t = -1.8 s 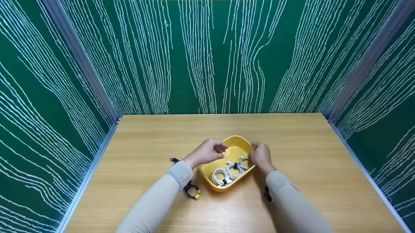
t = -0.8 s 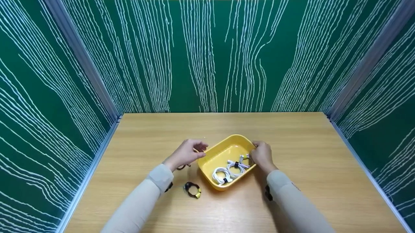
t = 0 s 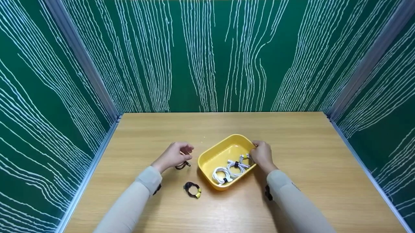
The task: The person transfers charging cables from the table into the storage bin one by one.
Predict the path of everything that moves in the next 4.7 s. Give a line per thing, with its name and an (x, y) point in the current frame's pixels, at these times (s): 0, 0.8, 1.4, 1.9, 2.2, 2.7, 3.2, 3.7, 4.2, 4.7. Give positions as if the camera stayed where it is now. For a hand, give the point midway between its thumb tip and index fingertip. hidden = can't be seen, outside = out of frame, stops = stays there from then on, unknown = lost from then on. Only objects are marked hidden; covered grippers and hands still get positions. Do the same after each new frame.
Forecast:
coiled black cable with red tie: (181, 164) (181, 164) (181, 164) (181, 164) (181, 164) (182, 164) (180, 163) (181, 159) (182, 156) (185, 151)
left hand: (202, 152) (194, 152) (192, 155) (190, 160) (189, 160) (189, 161) (188, 159) (188, 156) (190, 153) (191, 148)

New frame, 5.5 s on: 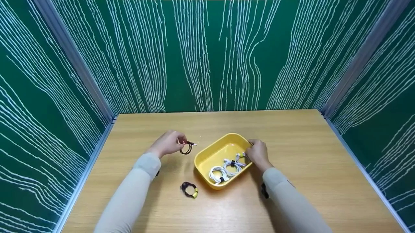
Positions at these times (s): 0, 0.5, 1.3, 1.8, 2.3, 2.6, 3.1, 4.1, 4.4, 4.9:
coiled black cable with red tie: (186, 147) (193, 148) (203, 150) (210, 152) (215, 155) (215, 157) (213, 158) (213, 162) stops
left hand: (193, 144) (200, 145) (212, 146) (218, 148) (223, 150) (224, 152) (221, 153) (220, 159) stops

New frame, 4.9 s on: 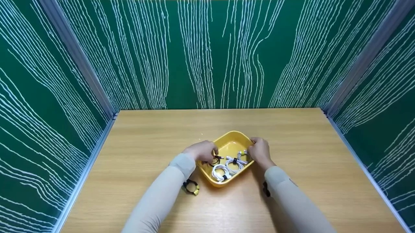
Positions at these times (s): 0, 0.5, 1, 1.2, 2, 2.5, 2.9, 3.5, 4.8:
left hand: (223, 157) (224, 156) (220, 157) (218, 157) (211, 164) (205, 169) (203, 171) (200, 175) (202, 181)

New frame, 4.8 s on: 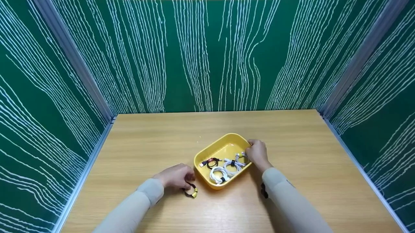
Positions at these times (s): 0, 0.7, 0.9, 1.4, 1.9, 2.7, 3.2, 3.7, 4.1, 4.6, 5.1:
coiled black cable with yellow plugs: (189, 190) (189, 190) (189, 190) (188, 190) (187, 190) (186, 183) (188, 177) (191, 173) (195, 169) (199, 165) (203, 162)
left hand: (200, 184) (200, 185) (199, 185) (198, 184) (198, 185) (196, 179) (197, 173) (202, 168) (204, 164) (208, 160) (214, 158)

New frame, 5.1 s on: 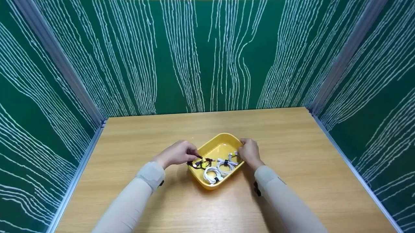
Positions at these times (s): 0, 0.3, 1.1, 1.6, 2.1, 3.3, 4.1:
coiled black cable with yellow plugs: (196, 162) (200, 160) (207, 157) (212, 155) (216, 153) (221, 150) (223, 150)
left hand: (207, 158) (209, 155) (217, 152) (220, 149) (223, 147) (229, 144) (230, 144)

